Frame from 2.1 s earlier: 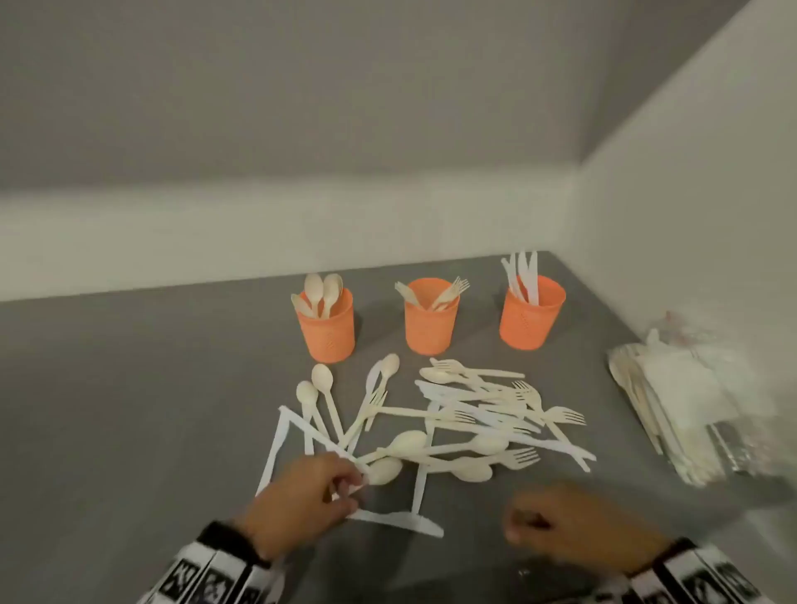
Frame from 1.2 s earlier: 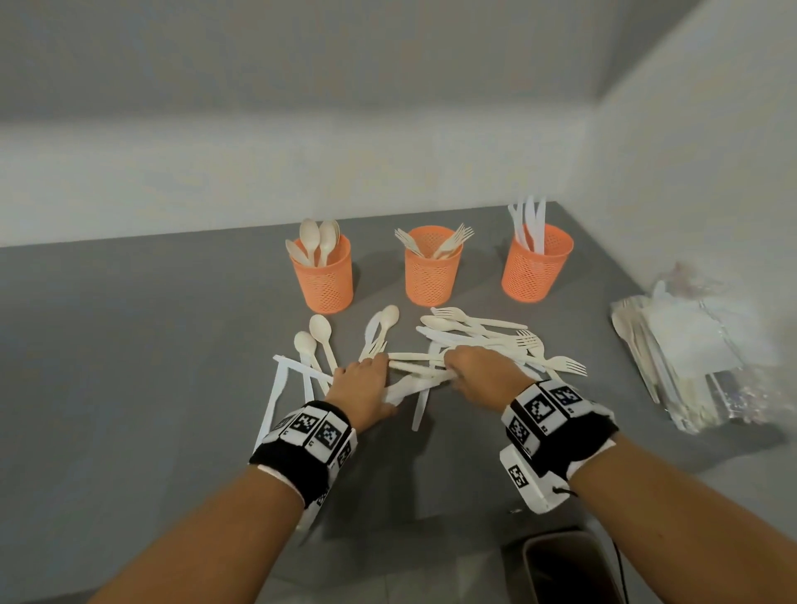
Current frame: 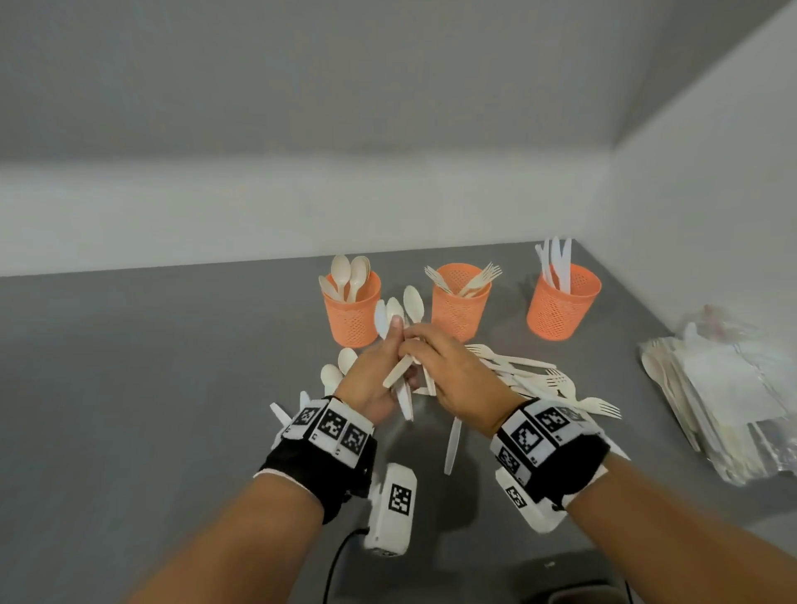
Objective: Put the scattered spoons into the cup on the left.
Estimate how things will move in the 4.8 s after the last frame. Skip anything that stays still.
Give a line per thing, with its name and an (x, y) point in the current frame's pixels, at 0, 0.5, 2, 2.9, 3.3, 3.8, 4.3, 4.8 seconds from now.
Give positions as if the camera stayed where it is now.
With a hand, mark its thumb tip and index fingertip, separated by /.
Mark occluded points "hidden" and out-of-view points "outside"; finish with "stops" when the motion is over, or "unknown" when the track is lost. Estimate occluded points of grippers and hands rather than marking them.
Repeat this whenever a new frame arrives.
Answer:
bunch of plastic cutlery, mostly spoons: (400, 349) (330, 332) (211, 357) (239, 362) (267, 362) (316, 363) (337, 346) (392, 319)
handful of plastic spoons and knives: (334, 380) (334, 380) (334, 380) (354, 393) (375, 390) (389, 381) (424, 347) (425, 332)
left hand: (398, 314)/(432, 340) (325, 320)/(362, 322) (239, 347)/(247, 355) (270, 357)/(270, 368) (298, 358)/(294, 365) (344, 360)/(341, 368) (372, 337)/(365, 350) (426, 306)/(424, 320)
right hand: (416, 369)/(393, 354) (342, 366)/(321, 348) (339, 388)/(357, 383) (352, 404)/(378, 392) (368, 416)/(396, 414) (402, 402)/(413, 386) (425, 355)/(421, 343) (400, 336)/(398, 351)

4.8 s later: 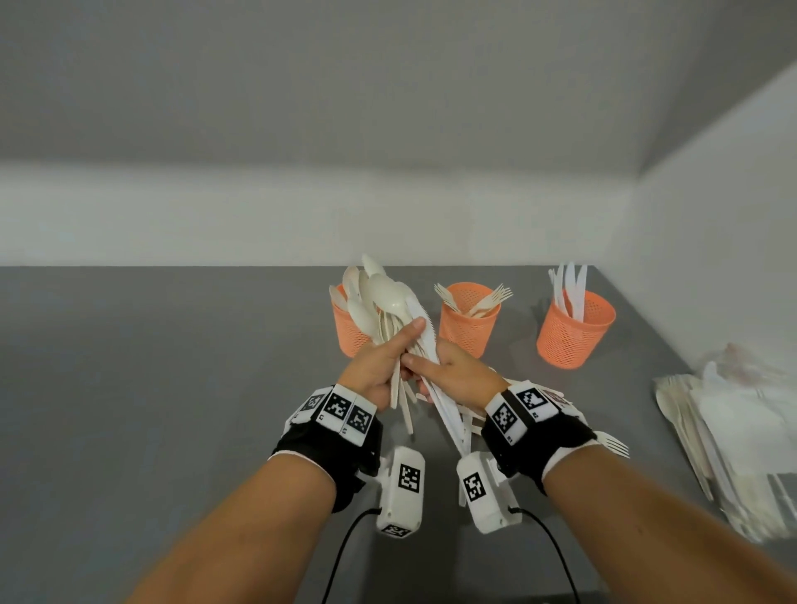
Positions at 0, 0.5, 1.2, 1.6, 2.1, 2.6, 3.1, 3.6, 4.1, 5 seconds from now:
bunch of plastic cutlery, mostly spoons: (396, 334) (402, 315) (367, 309) (381, 309) (362, 301) (359, 306) (370, 302) (358, 291) (444, 313) (394, 310)
few white plastic knives: hidden hidden hidden (448, 316) (427, 319) (457, 337) (476, 342) (508, 352) (653, 200) (572, 291)
left hand: (430, 323)/(428, 337) (423, 304)/(420, 305) (376, 282)/(381, 290) (403, 294)/(386, 294) (389, 286)/(392, 286) (379, 286)/(384, 288) (384, 279)/(377, 276) (378, 272)/(376, 270) (465, 304)/(470, 306) (414, 299)/(422, 289)
right hand: (402, 351)/(399, 366) (404, 339)/(408, 342) (452, 407)/(467, 415) (423, 331)/(430, 327) (414, 330)/(417, 337) (444, 349)/(437, 352) (466, 348)/(462, 371) (520, 374)/(522, 389) (627, 225)/(618, 225) (481, 360)/(473, 373)

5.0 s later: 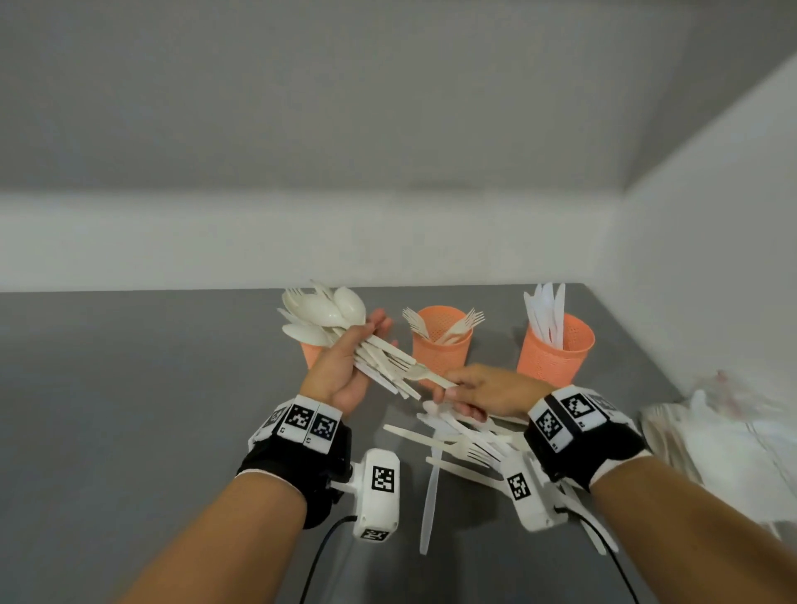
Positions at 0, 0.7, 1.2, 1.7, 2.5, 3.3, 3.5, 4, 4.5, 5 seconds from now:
bunch of plastic cutlery, mostly spoons: (351, 339) (325, 355) (311, 349) (316, 341) (340, 347) (410, 369) (416, 370) (413, 369) (386, 371) (364, 378)
white plastic knife: hidden hidden hidden (306, 332) (342, 326) (565, 315) (549, 315) hidden hidden hidden
few cream plastic forks: hidden hidden hidden hidden hidden hidden hidden (417, 318) (455, 316) (456, 298)
left hand: (373, 327)/(381, 317) (349, 349)/(344, 330) (338, 367)/(307, 339) (333, 374)/(324, 349) (359, 370)/(343, 349) (437, 364)/(432, 382) (442, 364)/(459, 357) (450, 381)/(462, 377) (420, 384)/(430, 377) (396, 374)/(404, 376)
right hand: (445, 391)/(436, 405) (357, 366)/(344, 364) (308, 341)/(320, 339) (291, 342)/(313, 336) (335, 305)/(347, 329) (576, 298)/(572, 306) (562, 320)/(564, 319) (431, 314)/(420, 330) (411, 265)/(407, 287) (453, 230)/(444, 248)

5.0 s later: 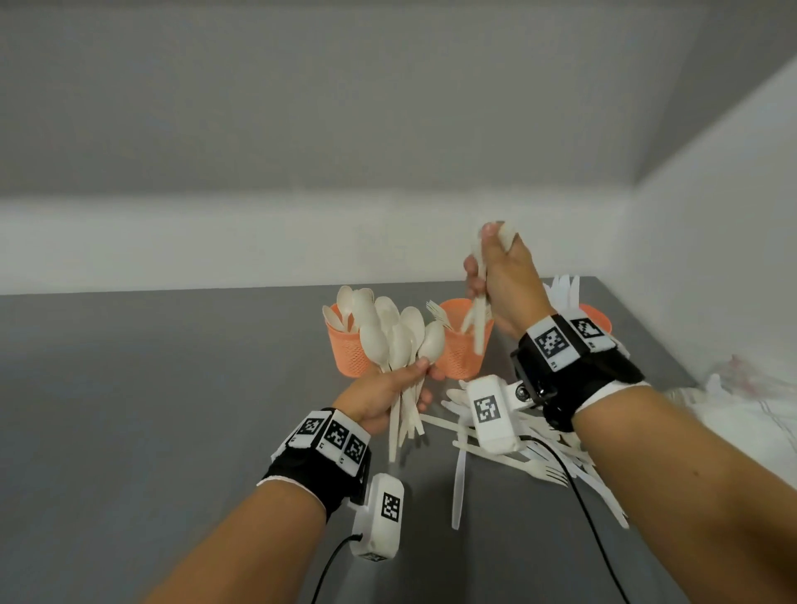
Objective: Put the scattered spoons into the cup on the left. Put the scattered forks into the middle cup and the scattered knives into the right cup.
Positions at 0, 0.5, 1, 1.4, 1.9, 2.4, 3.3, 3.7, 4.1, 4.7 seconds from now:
bunch of plastic cutlery, mostly spoons: (398, 364) (395, 350) (379, 342) (403, 333) (418, 326) (388, 319) (349, 311) stops
few cream plastic forks: (482, 289) (502, 267) (456, 312) stops
bunch of plastic forks and knives: (486, 451) (486, 451) (486, 451) (486, 451) (486, 451) (486, 451) (486, 451) (486, 451) (486, 451) (456, 470)
left hand: (429, 360)/(437, 362) (423, 355)/(433, 342) (404, 332)/(418, 331) (408, 343)/(418, 351) (420, 381)/(425, 352) unknown
right hand: (482, 223)/(475, 240) (506, 252)/(501, 240) (407, 303)/(406, 312) (412, 294)/(386, 303) (399, 315)/(400, 314) unknown

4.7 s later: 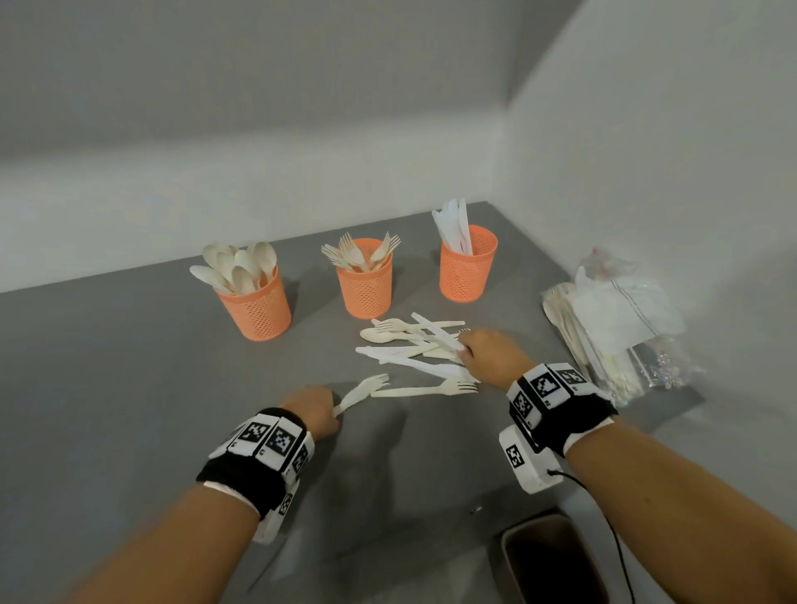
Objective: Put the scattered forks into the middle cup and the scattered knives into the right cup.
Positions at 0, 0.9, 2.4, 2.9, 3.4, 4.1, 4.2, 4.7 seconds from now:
bunch of plastic forks and knives: (357, 395) (424, 397) (308, 365) (322, 354) (354, 348) (358, 338) (363, 335) (349, 338)
white plastic knife: (438, 334) (478, 338) hidden hidden hidden hidden hidden hidden
white plastic knife: (411, 362) (411, 362) (388, 378) (349, 359) hidden hidden hidden hidden
pair of cream plastic forks: hidden hidden (484, 349) (484, 349) (484, 349) (484, 349) (477, 340) (406, 288)
left hand: (329, 419)/(328, 415) (401, 411)/(397, 406) (350, 357)/(341, 380) (358, 335)/(365, 352) (373, 331)/(375, 346) (389, 336)/(381, 346) (394, 334)/(385, 344) (387, 322)/(386, 333)
right hand: (464, 345)/(466, 349) (481, 324)/(463, 323) (417, 387)/(415, 380) (386, 326)/(381, 324) (423, 336)/(404, 335) (497, 363)/(507, 348) (497, 370)/(502, 364) (439, 337)/(432, 332)

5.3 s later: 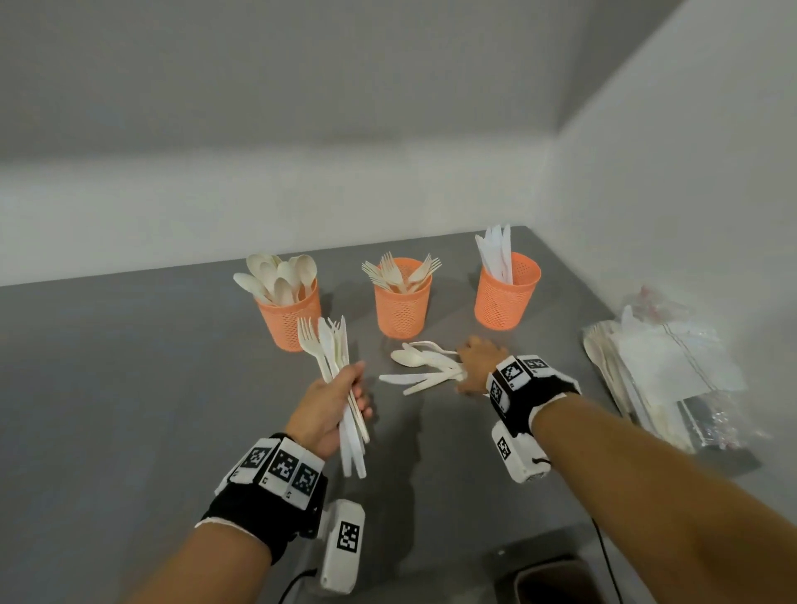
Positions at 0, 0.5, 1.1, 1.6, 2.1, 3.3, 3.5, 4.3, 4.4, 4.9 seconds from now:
bunch of plastic forks and knives: (339, 386) (343, 395) (343, 335) (360, 313) (388, 295) (385, 278) (369, 274) (362, 274) (364, 275) (352, 267)
small handful of mixed plastic cutlery: (427, 367) (413, 373) (295, 323) hidden hidden hidden hidden hidden hidden hidden
white plastic knife: hidden hidden hidden (325, 286) (404, 255) (505, 226) (505, 226) hidden hidden hidden
few white plastic knives: hidden hidden hidden hidden (394, 342) (408, 322) (404, 307) (403, 296) (415, 301) (438, 318)
left hand: (365, 362)/(354, 387) (373, 372)/(356, 398) (368, 304)/(381, 321) (377, 303)/(389, 298) (403, 286)/(413, 276) (401, 259)/(407, 262) (388, 266)/(386, 267) (376, 265)/(373, 263) (368, 266)/(367, 260) (347, 258)/(347, 253)
right hand: (456, 386)/(460, 352) (449, 397)/(451, 379) (352, 348)/(351, 315) (379, 302)/(374, 298) (410, 280)/(397, 272) (456, 245)/(451, 240) (394, 321)/(402, 305) (418, 310)/(411, 301) (435, 315)/(430, 309) (459, 336)/(464, 343)

